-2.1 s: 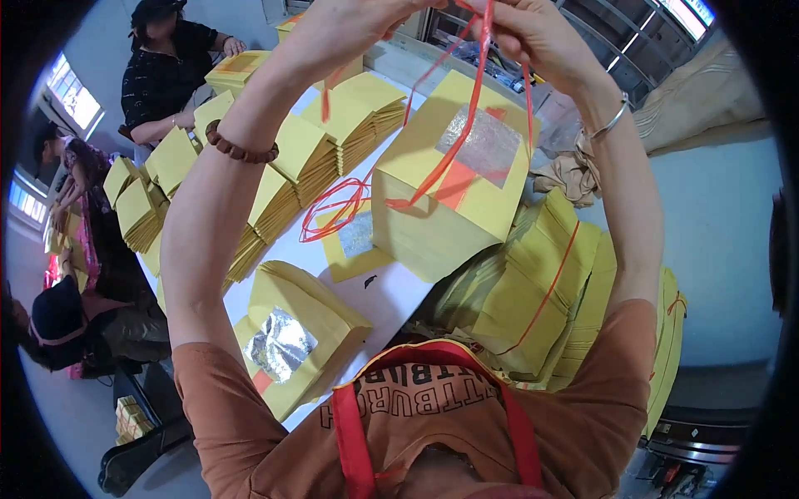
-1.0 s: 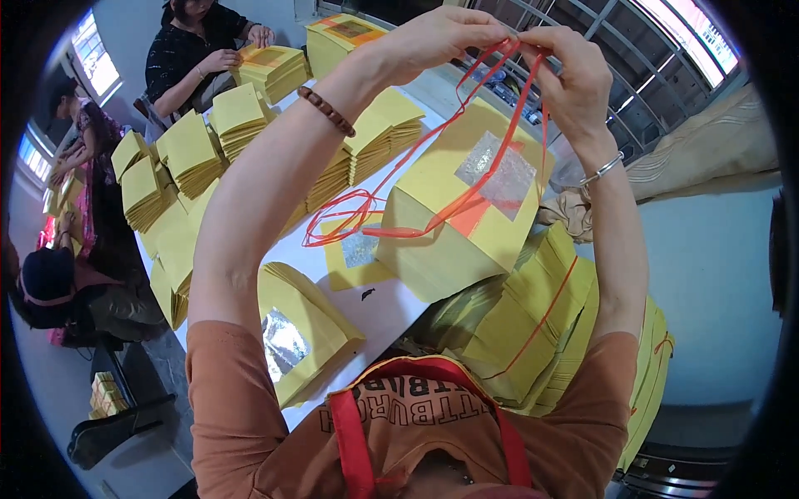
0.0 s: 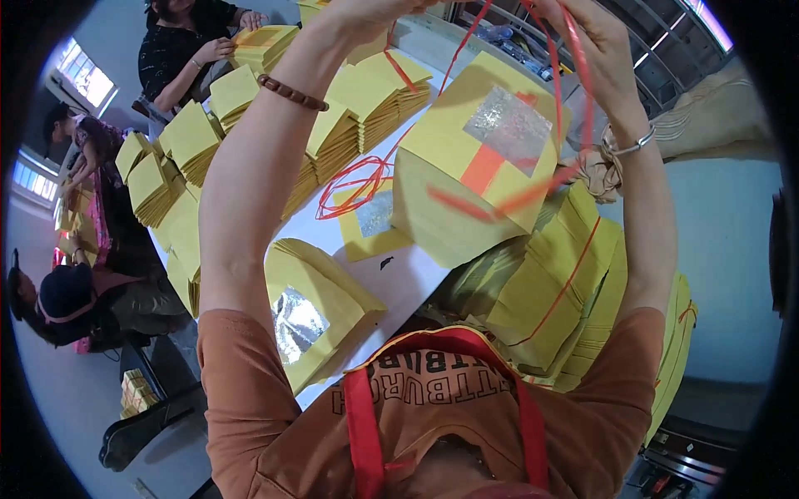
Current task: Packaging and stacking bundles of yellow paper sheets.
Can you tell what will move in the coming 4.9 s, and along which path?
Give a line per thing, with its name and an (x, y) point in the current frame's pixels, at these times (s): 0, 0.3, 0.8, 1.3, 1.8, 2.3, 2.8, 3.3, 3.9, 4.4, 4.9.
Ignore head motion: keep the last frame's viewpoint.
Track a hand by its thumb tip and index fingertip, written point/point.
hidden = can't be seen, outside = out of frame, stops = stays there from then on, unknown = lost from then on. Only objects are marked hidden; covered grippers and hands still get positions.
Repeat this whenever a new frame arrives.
red plastic ribbon: (577, 62) (492, 117) (489, 110) (493, 108) (485, 110) (479, 113) (480, 110) (474, 99) (479, 115) (480, 135) (480, 135)
left hand: outside (369, 64)/(363, 69) (371, 64)/(365, 68) (503, 92)/(509, 99) (472, 98)/(498, 81) (458, 83)/(456, 70) (456, 91)/(454, 93) (473, 78)/(477, 78) (401, 64)/(401, 61) (336, 59)/(333, 47) (175, 269)/(180, 247)
right hand: (549, 11)/(537, 1) (570, 148)/(572, 144) (580, 74)/(534, 59) (467, 96)/(452, 92) (464, 94)/(451, 91) (459, 91)/(453, 94) (469, 88)/(470, 86) (474, 73)/(474, 66) (517, 138)/(511, 128) (594, 128)/(580, 106) (591, 308)/(588, 299)

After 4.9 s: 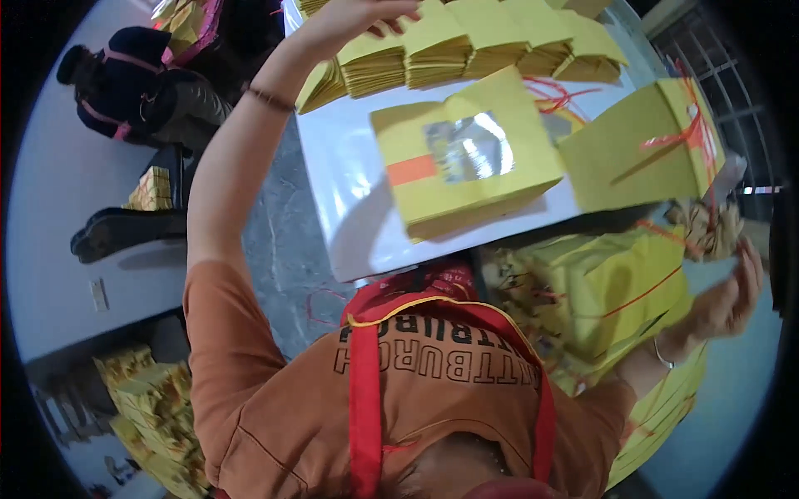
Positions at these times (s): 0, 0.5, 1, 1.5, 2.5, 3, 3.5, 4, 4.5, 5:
thick stack of yellow paper with silver foil: (467, 152) (470, 164) (471, 169) (482, 180) (489, 194) (438, 222) (424, 198) (425, 204) (414, 204) (410, 202)
left hand: (405, 8)/(412, 2) (418, 145)/(420, 120) (450, 205)/(471, 164) (465, 142)/(491, 117) (476, 143)/(484, 158) (429, 162)/(439, 175) (467, 188)/(500, 190) (475, 191)/(511, 197) (511, 225)/(512, 221) (510, 220)/(500, 215)
right hand: (735, 268)/(743, 253) (501, 106)/(492, 91) (494, 113)/(492, 91) (524, 112)/(546, 85) (491, 239)/(513, 239) (444, 262)/(463, 256) (333, 183)/(357, 156) (319, 199)/(343, 165) (324, 192)/(337, 162) (319, 196)/(335, 160)

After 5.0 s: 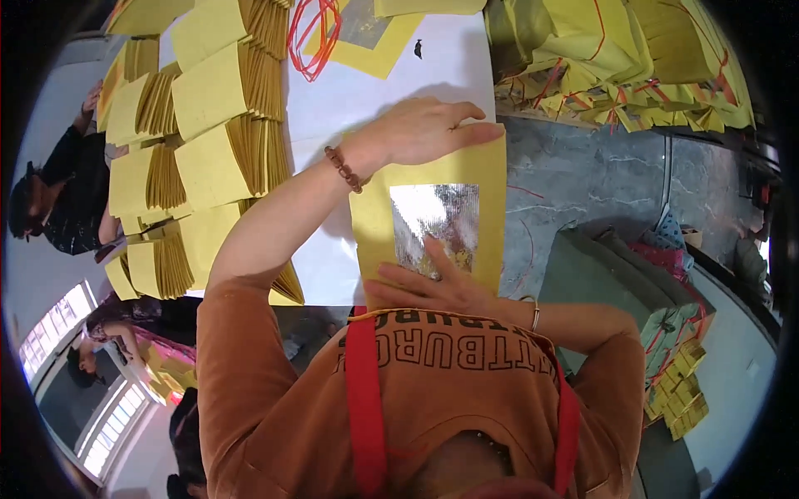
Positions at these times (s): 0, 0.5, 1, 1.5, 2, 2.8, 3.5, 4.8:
thick stack of yellow paper with silver foil: (431, 218) (431, 225) (439, 218) (440, 217) (444, 216) (440, 210) (452, 200) (452, 200)
left hand: (495, 129)/(473, 122) (479, 134)/(473, 139) (493, 129)/(480, 117) (450, 174)/(472, 138) (447, 167)/(473, 129) (393, 199)/(378, 151) (267, 281)/(251, 272) (277, 259)/(260, 249)
right hand: (407, 323)/(374, 302) (417, 323)/(374, 302) (414, 321)/(377, 309) (414, 315)/(387, 306) (420, 311)/(394, 304) (481, 211)/(476, 177) (569, 186)/(577, 147) (301, 284)/(288, 265)

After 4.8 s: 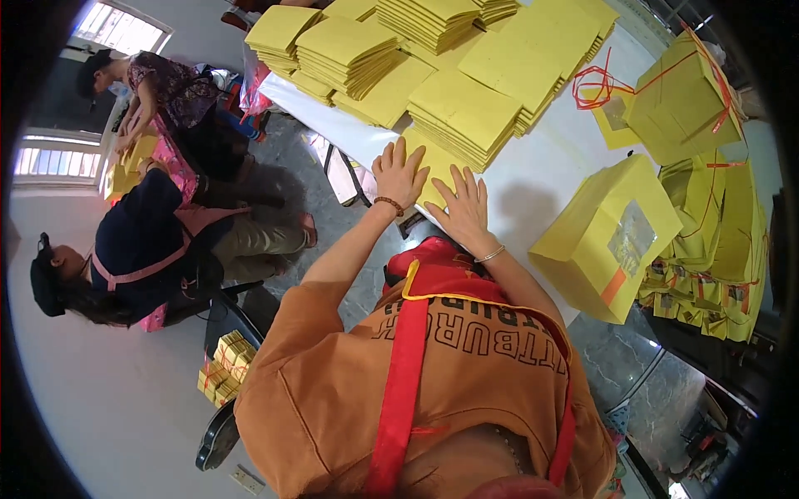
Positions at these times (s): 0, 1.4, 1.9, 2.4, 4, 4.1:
left hand: (425, 170)/(421, 149) (403, 148)/(400, 135) (421, 162)/(419, 142) (452, 189)/(448, 159) (620, 229)/(638, 216) (611, 243)/(631, 230)
right hand: (431, 206)/(439, 181) (429, 211)/(436, 185) (468, 232)/(461, 210) (540, 268)/(530, 242) (607, 273)/(609, 259) (607, 273)/(609, 258)

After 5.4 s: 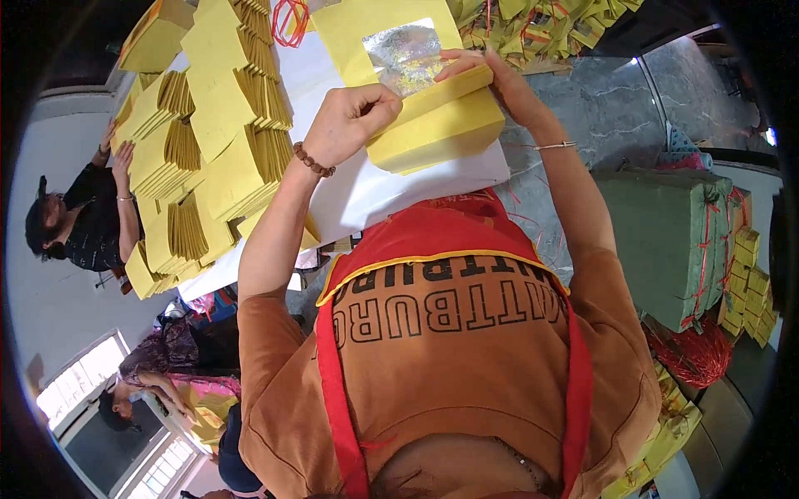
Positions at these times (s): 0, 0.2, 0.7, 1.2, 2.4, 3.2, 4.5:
thin bunch of yellow paper sheets: (409, 69) (410, 68) (409, 64) (408, 65) (404, 59) (415, 94) (404, 70)
left hand: (393, 106)/(393, 113) (393, 105)/(394, 115) (391, 98)/(392, 110) (393, 96)/(397, 108) (372, 117)/(393, 82) (387, 145)/(392, 116) (363, 87)/(332, 69)
right hand: (485, 45)/(443, 74) (485, 47)/(440, 60) (461, 78)/(441, 58) (454, 103)/(436, 72) (469, 100)/(448, 83) (483, 135)/(458, 109) (454, 77)/(450, 61)

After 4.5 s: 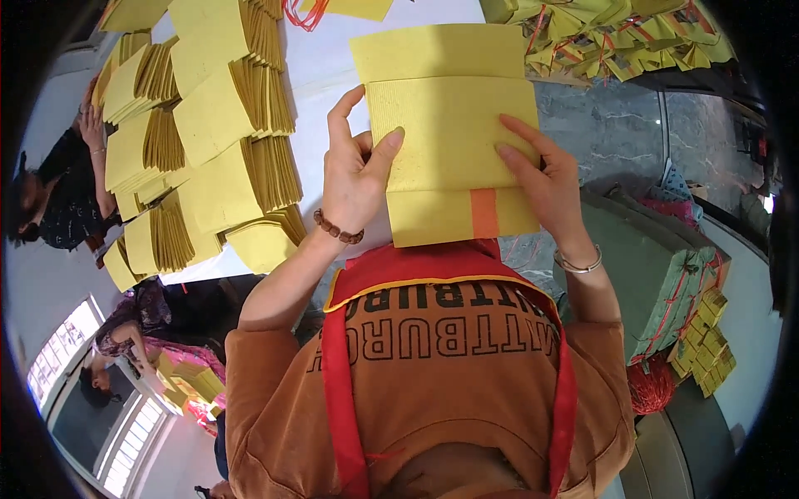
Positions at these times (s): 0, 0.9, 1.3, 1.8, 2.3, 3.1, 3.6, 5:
thin bunch of yellow paper sheets: (452, 133) (452, 134) (444, 132) (440, 132) (446, 138) (247, 305) (271, 247) (271, 239)
left hand: (396, 136)/(360, 95) (473, 179)/(490, 132) (457, 167)/(463, 123) (454, 159)/(442, 92) (483, 170)/(471, 130) (262, 304)/(260, 278) (283, 249)/(284, 228) (303, 246)/(279, 210)
right hand: (503, 152)/(501, 123) (496, 152)/(515, 100) (452, 181)/(458, 106) (452, 172)/(449, 108) (498, 139)/(482, 77) (642, 89)/(609, 46) (593, 81)/(570, 56) (505, 129)/(497, 106)

